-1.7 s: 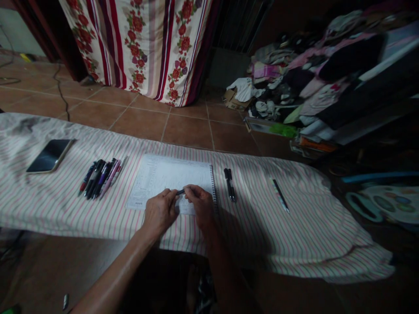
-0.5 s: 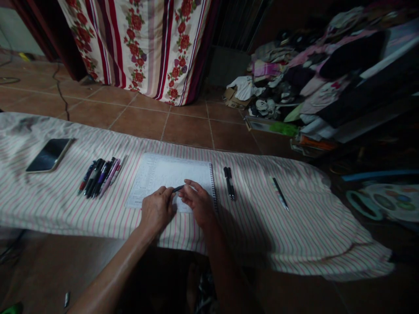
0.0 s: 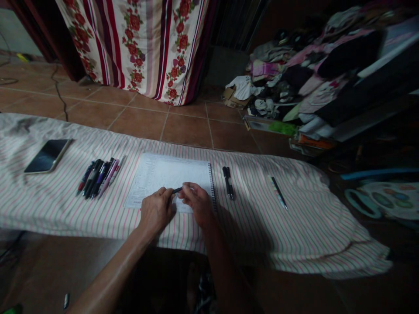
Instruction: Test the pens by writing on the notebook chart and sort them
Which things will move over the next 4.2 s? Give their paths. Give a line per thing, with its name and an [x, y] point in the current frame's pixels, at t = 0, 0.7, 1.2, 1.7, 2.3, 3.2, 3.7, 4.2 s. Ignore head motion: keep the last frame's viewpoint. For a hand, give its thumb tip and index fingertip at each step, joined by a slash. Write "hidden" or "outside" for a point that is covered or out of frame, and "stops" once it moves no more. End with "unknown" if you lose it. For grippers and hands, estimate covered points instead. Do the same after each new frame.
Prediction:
right hand: [184, 185]/[183, 185] [193, 183]/[191, 182] [195, 188]/[192, 185] [196, 192]/[193, 185] [186, 190]/[183, 189] [180, 190]/[181, 191] stops

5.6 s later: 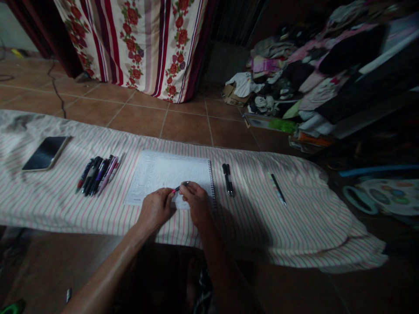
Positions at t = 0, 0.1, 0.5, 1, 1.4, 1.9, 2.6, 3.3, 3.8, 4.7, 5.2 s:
pink and black pen: [175, 190] [175, 189] [174, 190] [174, 190] [175, 191] [174, 191] [172, 192] [171, 192] [171, 193] [169, 194] [162, 187]
black pen grip section: hidden hidden hidden hidden hidden [184, 185] [187, 184] [200, 180] [200, 183] [197, 181] [196, 181]
thin ink refill: hidden hidden hidden hidden hidden hidden [178, 190] [182, 187] [181, 188] [180, 190] [188, 190]
left hand: [172, 193]/[174, 193] [171, 193]/[174, 193] [172, 193]/[174, 194] [171, 193]/[173, 193] [172, 193]/[174, 193] [172, 194]/[176, 191] [172, 193]/[172, 197] [170, 193]/[170, 196] [171, 193]/[170, 197] [173, 194]/[174, 195] [159, 191]/[165, 184]
right hand: [181, 186]/[182, 187] [180, 187]/[181, 181] [180, 187]/[186, 177] [182, 187]/[190, 175] [184, 182]/[184, 180] [191, 180]/[188, 179] [192, 181]/[192, 178] [205, 181]/[204, 178] [203, 185]/[200, 180] [189, 181]/[186, 185] [198, 180]/[196, 187]

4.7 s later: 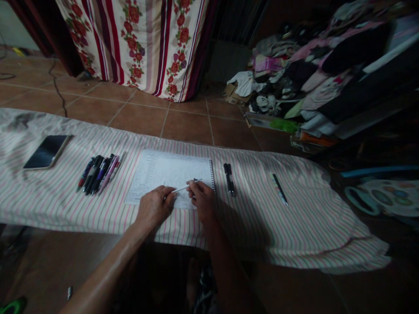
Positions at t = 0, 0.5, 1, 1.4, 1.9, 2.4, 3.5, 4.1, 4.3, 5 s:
pink and black pen: [170, 194] [163, 187] [160, 186] [160, 188] [162, 187] [161, 186] [154, 186] stops
thin ink refill: [181, 189] [189, 189] [180, 190] [177, 188] [170, 177] [168, 175] [169, 177] [176, 177] [175, 176] [170, 178]
left hand: [174, 193]/[175, 194] [160, 190]/[165, 183] [157, 190]/[160, 181] [160, 192]/[161, 188] [160, 191]/[162, 191] [160, 188]/[160, 186] [150, 190]/[153, 188] stops
right hand: [190, 181]/[187, 185] [199, 180]/[197, 186] [182, 183]/[182, 191] [178, 183]/[178, 191] [185, 181]/[185, 182] [204, 184]/[201, 183] [166, 177]/[171, 179] [174, 182]/[176, 185] [174, 183]/[176, 185] [171, 184]/[174, 186]

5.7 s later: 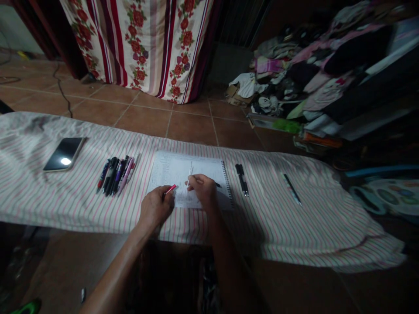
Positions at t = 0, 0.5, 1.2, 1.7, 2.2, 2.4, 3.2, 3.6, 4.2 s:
pink and black pen: [170, 189] [180, 190] [184, 190] [183, 188] [184, 188] [186, 187] stops
thin ink refill: [191, 175] [199, 172] [202, 172] [195, 176] [194, 177] [196, 178] [201, 180] stops
left hand: [171, 191]/[172, 188] [180, 193]/[181, 189] [184, 192]/[185, 190] [186, 192]/[186, 189] [188, 192]/[189, 192] stops
right hand: [190, 178]/[189, 183] [196, 176]/[196, 176] [197, 177]/[198, 178] [188, 183]/[189, 185] [192, 183]/[187, 181] [195, 181]/[190, 177] [198, 181]/[195, 183] [199, 181]/[197, 186] [199, 181]/[198, 187]

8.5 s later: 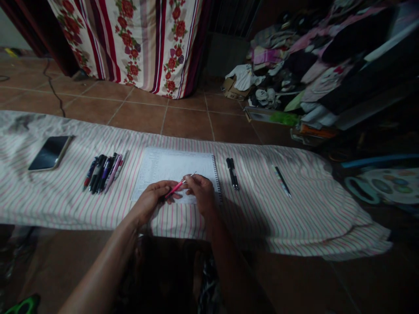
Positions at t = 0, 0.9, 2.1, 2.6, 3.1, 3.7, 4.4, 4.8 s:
pink and black pen: [173, 190] [172, 186] [174, 185] [168, 186] [164, 186] [158, 183] [160, 181] [161, 180]
thin ink refill: [189, 177] [190, 178] [191, 177] [182, 181] [180, 181] [177, 181] [179, 181] [180, 179]
left hand: [175, 188]/[179, 186] [171, 185]/[172, 185] [174, 187]/[174, 186] [168, 189]/[169, 187] [164, 189]/[164, 188] [170, 186]/[166, 184] [167, 184]/[164, 178] [166, 182]/[163, 175]

